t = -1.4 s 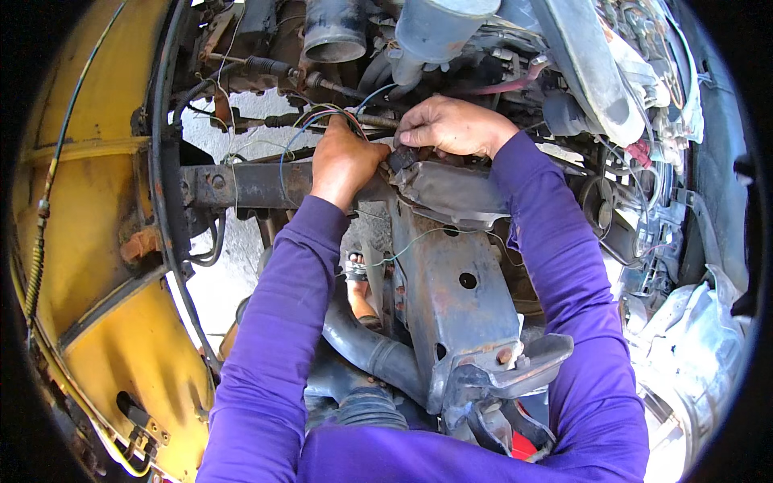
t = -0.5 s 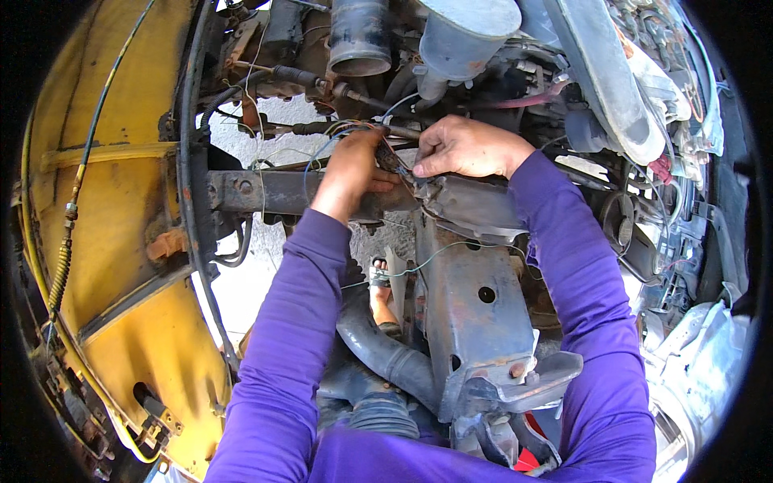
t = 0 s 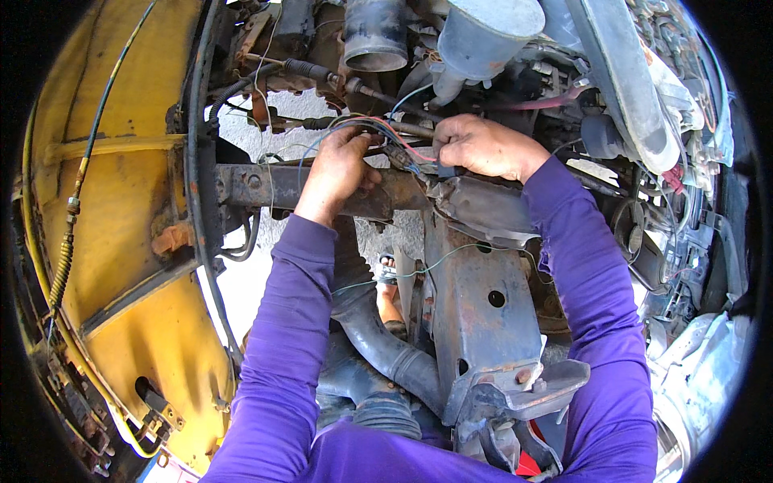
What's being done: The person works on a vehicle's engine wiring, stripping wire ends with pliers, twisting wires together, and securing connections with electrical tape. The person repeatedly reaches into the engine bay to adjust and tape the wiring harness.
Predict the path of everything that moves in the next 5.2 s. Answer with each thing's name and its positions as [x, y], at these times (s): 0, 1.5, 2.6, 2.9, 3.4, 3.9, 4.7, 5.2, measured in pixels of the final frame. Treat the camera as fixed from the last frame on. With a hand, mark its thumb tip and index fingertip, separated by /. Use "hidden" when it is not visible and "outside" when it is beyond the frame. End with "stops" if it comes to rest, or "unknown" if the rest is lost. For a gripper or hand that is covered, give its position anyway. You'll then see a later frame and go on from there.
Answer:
black relay socket with colored wires: [405, 145] [353, 269] [383, 479] [386, 482] outside [364, 463] [356, 455] [381, 458]
left hand: [367, 137]/[378, 135] [360, 264]/[376, 237] outside/[363, 475] outside outside [344, 416]/[369, 420] [336, 410]/[365, 414] [355, 465]/[355, 451]
right hand: [439, 154]/[443, 156] [444, 262]/[427, 241] [407, 476]/[427, 478] [410, 470]/[429, 478] outside outside outside [401, 462]/[407, 447]

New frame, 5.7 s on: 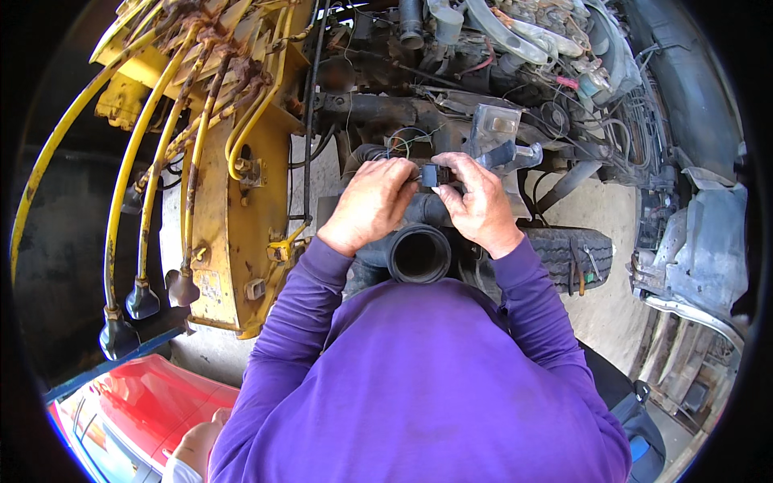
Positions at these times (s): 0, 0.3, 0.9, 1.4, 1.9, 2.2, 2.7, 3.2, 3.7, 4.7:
black relay socket with colored wires: [428, 175] [417, 173] [437, 172] [451, 172] [383, 195] [400, 168] [400, 171] [388, 172] [396, 159] [399, 198]
pliers with worn orange handles: [576, 266] [576, 266] [576, 266] [576, 266] [569, 271] [574, 266] [475, 235] [416, 214] [426, 216] [421, 157]
left hand: [413, 190]/[412, 178] [354, 187]/[353, 181] [347, 179]/[348, 178] [355, 183]/[352, 189] [337, 180]/[335, 187] [356, 173]/[351, 178] [375, 185]/[374, 188] [372, 186]/[370, 192] [384, 196]/[378, 203] [387, 178]/[389, 165]
right hand: [443, 190]/[440, 160] [444, 184]/[446, 158] [485, 170]/[487, 146] [490, 174]/[499, 150] [570, 283]/[580, 281] [567, 278]/[572, 275] [477, 263]/[475, 258] [420, 240]/[416, 243] [427, 238]/[436, 240] [423, 184]/[425, 167]

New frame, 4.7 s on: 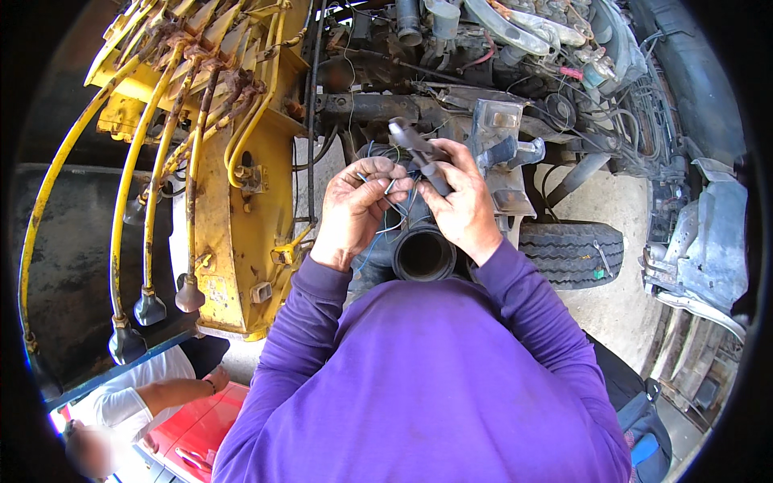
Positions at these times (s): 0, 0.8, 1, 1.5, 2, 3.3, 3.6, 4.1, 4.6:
black relay socket with colored wires: [399, 199] [395, 207] [388, 216] [390, 220] [372, 175] [393, 216] [392, 224] [350, 221] [362, 229]
pliers with worn orange handles: [420, 157] [443, 181] [440, 185] [438, 186] [436, 203] [578, 259] [571, 263] stops
left hand: [385, 180]/[387, 167] [395, 176]/[398, 176] [400, 182]/[402, 185] [397, 180]/[400, 189] [403, 194]/[396, 191] [376, 178]/[385, 186] [360, 193]/[368, 199] [325, 200]/[336, 204] [357, 236]/[358, 235]
right hand: [423, 184]/[424, 166] [461, 211]/[469, 190] [457, 217]/[462, 196] [455, 211]/[463, 193] [450, 232]/[460, 217] [567, 270]/[578, 268] [561, 283]/[572, 283] [577, 259]/[591, 254] [579, 216]/[589, 210]

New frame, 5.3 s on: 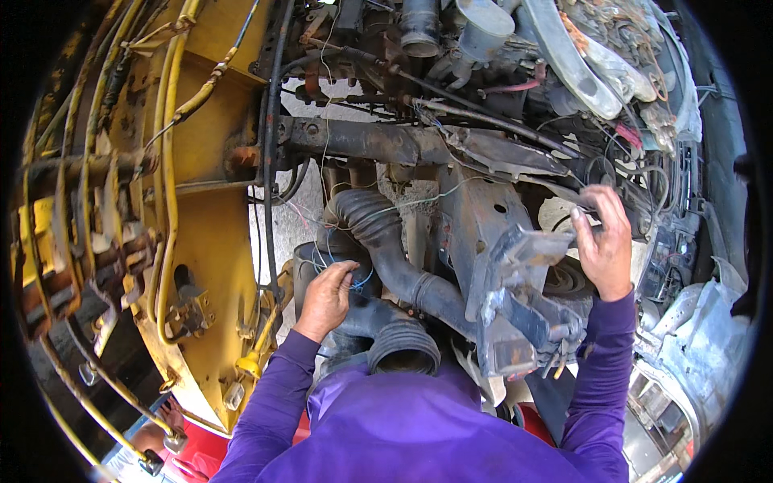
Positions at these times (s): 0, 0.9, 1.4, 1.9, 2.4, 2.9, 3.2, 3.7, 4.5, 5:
black relay socket with colored wires: [344, 268] [371, 181] [386, 174] [393, 172] [397, 159] stops
left hand: [349, 276]/[353, 267] [379, 103]/[383, 113] [405, 111]/[403, 107] [399, 110]/[399, 111] [405, 96]/[401, 104] [415, 107]/[412, 110] [412, 111]/[409, 114] [412, 109]/[409, 114] [404, 99]/[405, 107] [412, 103]/[410, 110]
right hand: [580, 218]/[586, 204] [446, 109]/[448, 106] [441, 110]/[440, 101] [441, 107]/[441, 107] [448, 103]/[447, 105] [444, 102]/[444, 106] [444, 102]/[443, 105] [446, 99]/[444, 104] [439, 101]/[440, 105] [430, 107]/[433, 110]

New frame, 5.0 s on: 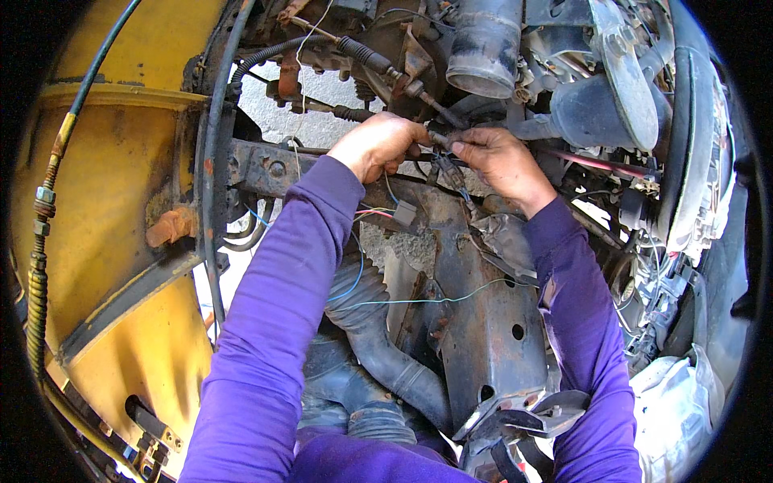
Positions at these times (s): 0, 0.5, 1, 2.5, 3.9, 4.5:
black relay socket with colored wires: [393, 214] [389, 200] [391, 197] [303, 430] outside [323, 482]
small dark roll of tape: hidden hidden hidden [525, 443] [452, 405] [590, 407]
left hand: [425, 136]/[421, 144] [423, 145]/[425, 148] [420, 140]/[418, 144] [306, 421]/[300, 409] [381, 480]/[379, 476] outside
right hand: [451, 150]/[452, 149] [454, 144]/[456, 145] [458, 140]/[453, 143] [520, 445]/[529, 437] [447, 405]/[445, 401] [555, 415]/[560, 402]

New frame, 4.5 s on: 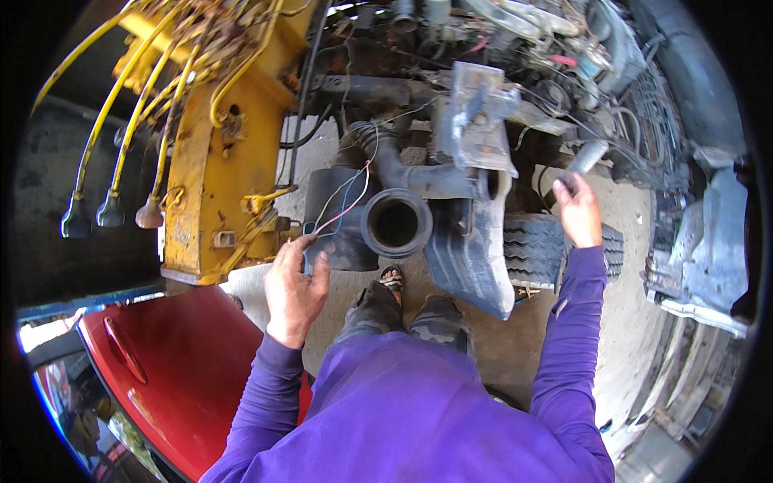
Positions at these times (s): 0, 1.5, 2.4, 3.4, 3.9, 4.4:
black relay socket with colored wires: [332, 220] [320, 364] [326, 340] [288, 343] [336, 229] [374, 67]
long thin pale wire: hidden hidden [306, 277] [325, 250] [381, 172] [428, 101]
left hand: [319, 259]/[309, 239] [303, 379]/[306, 372] [335, 339]/[336, 336] [291, 343]/[303, 344] [337, 239]/[332, 244] [378, 22]/[381, 24]
right hand: [556, 185]/[557, 181] [342, 182]/[320, 175] [309, 280]/[304, 276] [353, 336]/[348, 324] [453, 5]/[416, 22] [382, 32]/[384, 38]

